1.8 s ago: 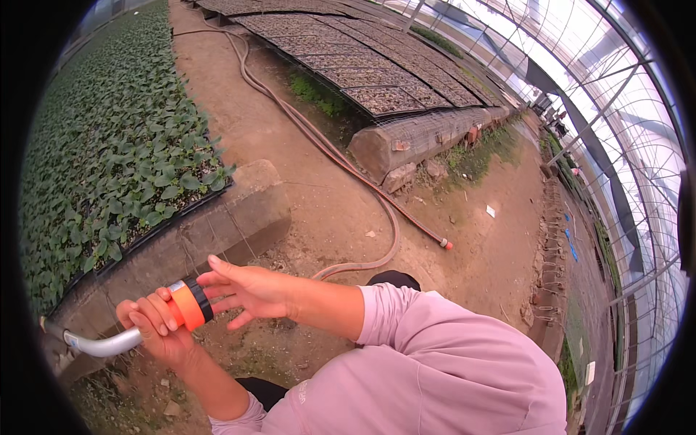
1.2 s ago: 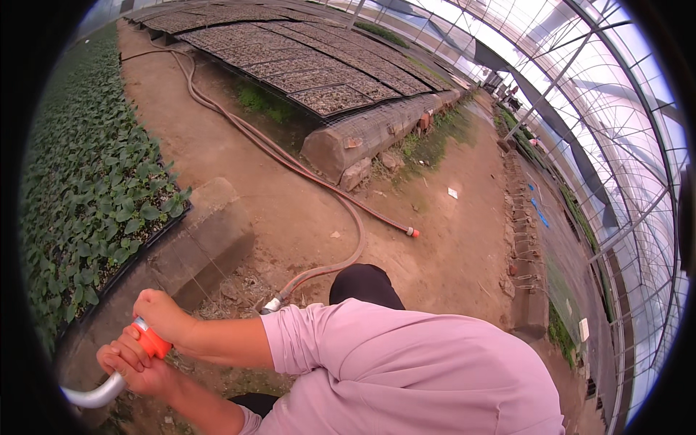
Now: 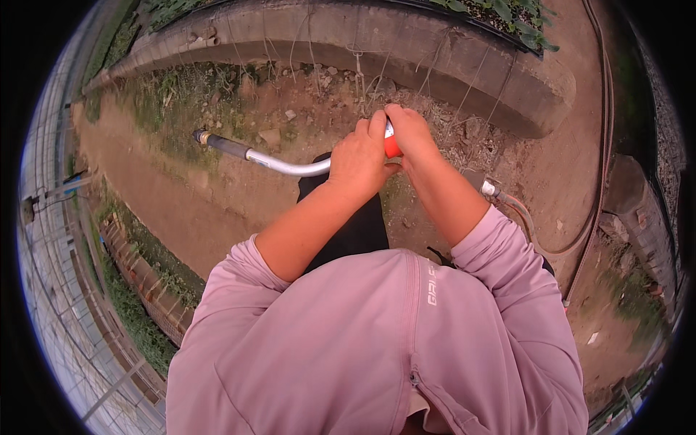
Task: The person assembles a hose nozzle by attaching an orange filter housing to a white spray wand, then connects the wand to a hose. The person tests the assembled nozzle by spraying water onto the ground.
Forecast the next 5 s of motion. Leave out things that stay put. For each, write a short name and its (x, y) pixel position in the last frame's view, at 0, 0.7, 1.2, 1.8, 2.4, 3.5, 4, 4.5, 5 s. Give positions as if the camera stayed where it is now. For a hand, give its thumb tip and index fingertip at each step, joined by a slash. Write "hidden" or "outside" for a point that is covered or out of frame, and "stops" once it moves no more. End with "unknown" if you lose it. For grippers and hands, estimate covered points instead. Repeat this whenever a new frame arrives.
orange and black spray head: (390, 140) (388, 173) (381, 158) (380, 159) (378, 150) (482, 90) (484, 114) (500, 126) (498, 122)
bent silver spray wand: (272, 164) (273, 174) (279, 172) (275, 168) (275, 162) (320, 92) (351, 115) (369, 118) (371, 123)
left hand: (392, 159)/(381, 113) (385, 185)/(376, 158) (385, 172)/(373, 146) (384, 170)/(374, 144) (386, 164)/(373, 128) (429, 109)/(425, 98) (437, 128)/(435, 119) (451, 139)/(450, 131) (453, 139)/(447, 131)
right hand: (386, 103)/(383, 115) (379, 141)/(372, 154) (385, 134)/(383, 140) (385, 131)/(379, 135) (383, 124)/(380, 124) (482, 69)/(473, 74) (508, 103)/(489, 92) (513, 116)/(505, 100) (511, 133)/(509, 93)

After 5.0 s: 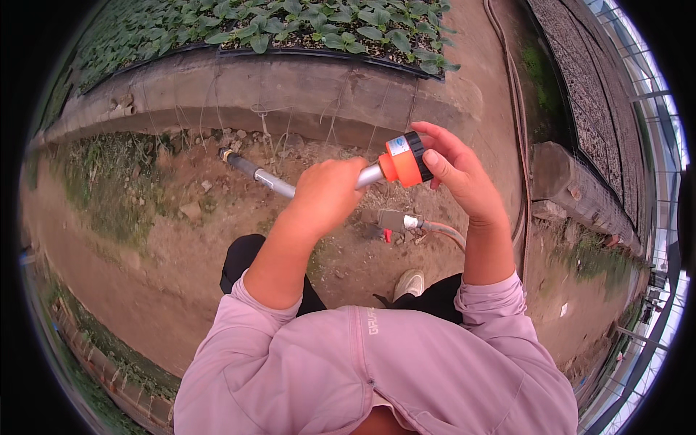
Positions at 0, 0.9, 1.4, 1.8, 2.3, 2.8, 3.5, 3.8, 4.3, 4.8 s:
orange and black spray head: (406, 159) (422, 160) (422, 159) (423, 160) (424, 157) (419, 155) (408, 167) (431, 131) (456, 159) (468, 135)
bent silver spray wand: (281, 187) (401, 180) (406, 183) (404, 189) (397, 191) (391, 190) (378, 192) (347, 164) (208, 195) (438, 140)
left hand: (365, 185)/(357, 178) (380, 198)/(385, 170) (387, 206)/(392, 177) (388, 200)/(384, 178) (388, 200)/(383, 177) (384, 198)/(377, 178) (384, 198)/(378, 178) (360, 171)/(355, 148) (146, 165)/(156, 104) (321, 100)/(336, 79)
right hand: (420, 167)/(413, 126) (438, 189)/(444, 108) (433, 181)/(434, 114) (438, 173)/(440, 110) (447, 179)/(442, 109) (438, 174)/(429, 113) (422, 171)/(407, 132) (453, 129)/(434, 109) (467, 140)/(448, 139) (482, 117)/(462, 109)

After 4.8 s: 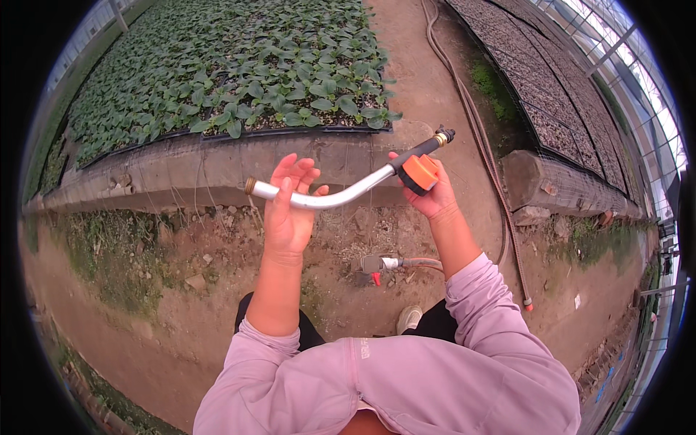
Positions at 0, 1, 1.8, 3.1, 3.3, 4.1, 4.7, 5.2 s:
orange and black spray head: (419, 174) (423, 201) (385, 196) (339, 182) (338, 182) (366, 200) (430, 134) (424, 139)
bent silver spray wand: (348, 195) (374, 146) (384, 157) stops
left hand: (284, 178)/(294, 157) (331, 161)/(341, 166) (353, 185)/(361, 184) (318, 188)/(341, 181) (314, 187)/(340, 179) (329, 199)/(364, 192) (320, 202)/(331, 198) (318, 206)/(323, 203)
right hand: (427, 155)/(408, 153) (440, 185)/(422, 181) (402, 184)/(393, 176) (380, 197)/(380, 174) (376, 197)/(377, 174) (391, 208)/(358, 173) (425, 143)/(434, 120) (421, 147)/(427, 127)

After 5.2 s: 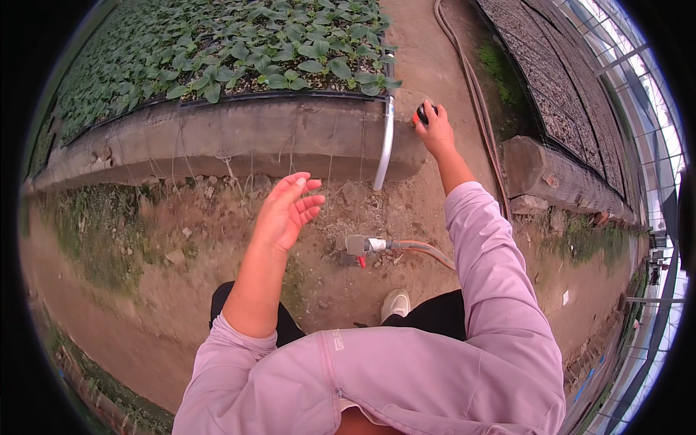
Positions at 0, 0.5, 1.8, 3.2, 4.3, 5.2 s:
orange and black spray head: (424, 113) (446, 117) (339, 201) (326, 189) (314, 177) (353, 196)
small black rubber washer: hidden (434, 130) hidden (403, 207) (435, 172) (477, 237)
left hand: (299, 179)/(306, 176) (307, 178)/(311, 173) (353, 218)/(334, 181) (348, 209)/(315, 167) (297, 165)/(316, 159) (350, 163)/(369, 175)
right hand: (420, 121)/(428, 101) (443, 115)/(453, 105) (380, 220)/(381, 213) (403, 204)/(404, 201) (435, 176)/(428, 169) (478, 233)/(480, 220)

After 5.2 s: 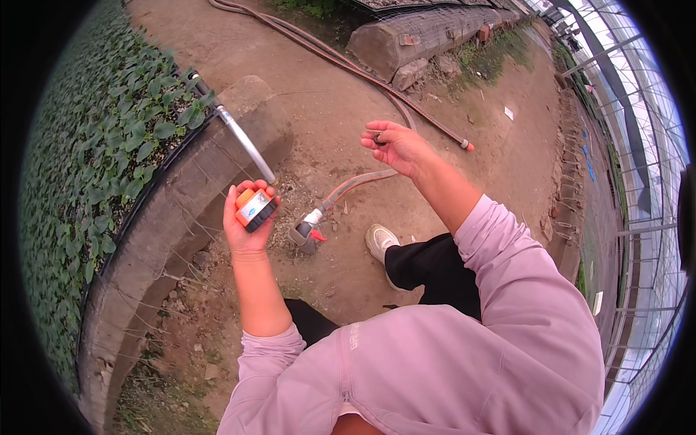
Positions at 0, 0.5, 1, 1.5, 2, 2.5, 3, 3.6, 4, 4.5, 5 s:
orange and black spray head: (254, 209) (334, 201) (315, 195) (316, 169) (333, 158) (337, 170) (309, 229) (277, 247) (271, 268) (279, 261) (280, 255)
striped hose with orange connector: (405, 100) (405, 100) (405, 100) (384, 99) (375, 101) (401, 97) (318, 128) (302, 167) (301, 174) (301, 179) (303, 184)
small black rubber washer: (378, 138) (346, 154) (325, 152) (306, 150) (325, 142) (333, 148) (285, 208) hidden hidden hidden hidden
left hand: (229, 189)/(249, 183) (338, 178)/(334, 154) (309, 173)/(306, 164) (303, 153)/(304, 153) (323, 141)/(325, 142) (334, 148)/(336, 147) (280, 214)/(283, 207) (256, 254)/(256, 245) (252, 270)/(252, 263) (258, 264)/(259, 256) (261, 263)/(264, 251)
right hand: (375, 135)/(367, 125) (350, 162)/(329, 138) (312, 169)/(294, 150) (442, 134)/(435, 140) (448, 128)/(445, 130) (465, 100)/(464, 103) (288, 203)/(278, 185) (303, 157)/(305, 164) (332, 193)/(331, 197) (335, 226)/(340, 233) (299, 216)/(303, 223)

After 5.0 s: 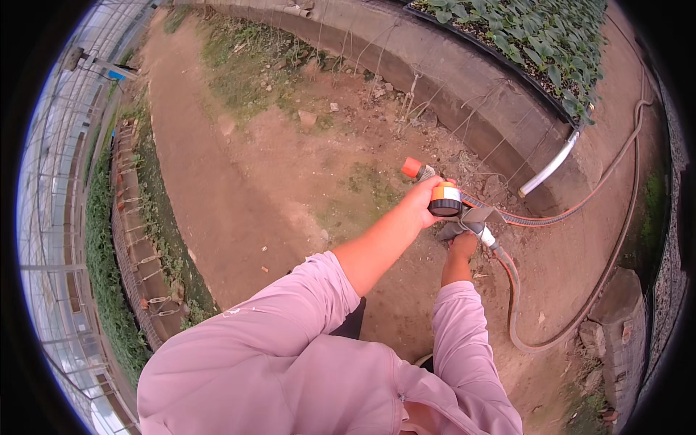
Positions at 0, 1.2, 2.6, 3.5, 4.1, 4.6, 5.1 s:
orange and black spray head: (445, 199) (448, 204) (413, 182) (403, 161) (402, 174) (393, 165) (399, 172)
striped hose with orange connector: (522, 221) (542, 208) (529, 215) (514, 214) (513, 212) (520, 215) (521, 214)
left hand: (436, 179)/(448, 182) (446, 182)/(453, 186) (409, 160)/(411, 157) (387, 142)/(394, 143) (391, 158)/(401, 157) (386, 144)/(388, 147) (393, 151)/(392, 155)
right hand: (468, 226)/(459, 231) (433, 178)/(442, 177) (424, 175)/(431, 157) (414, 179)/(418, 150) (406, 185)/(410, 165) (411, 178)/(415, 159) (406, 187)/(412, 165)

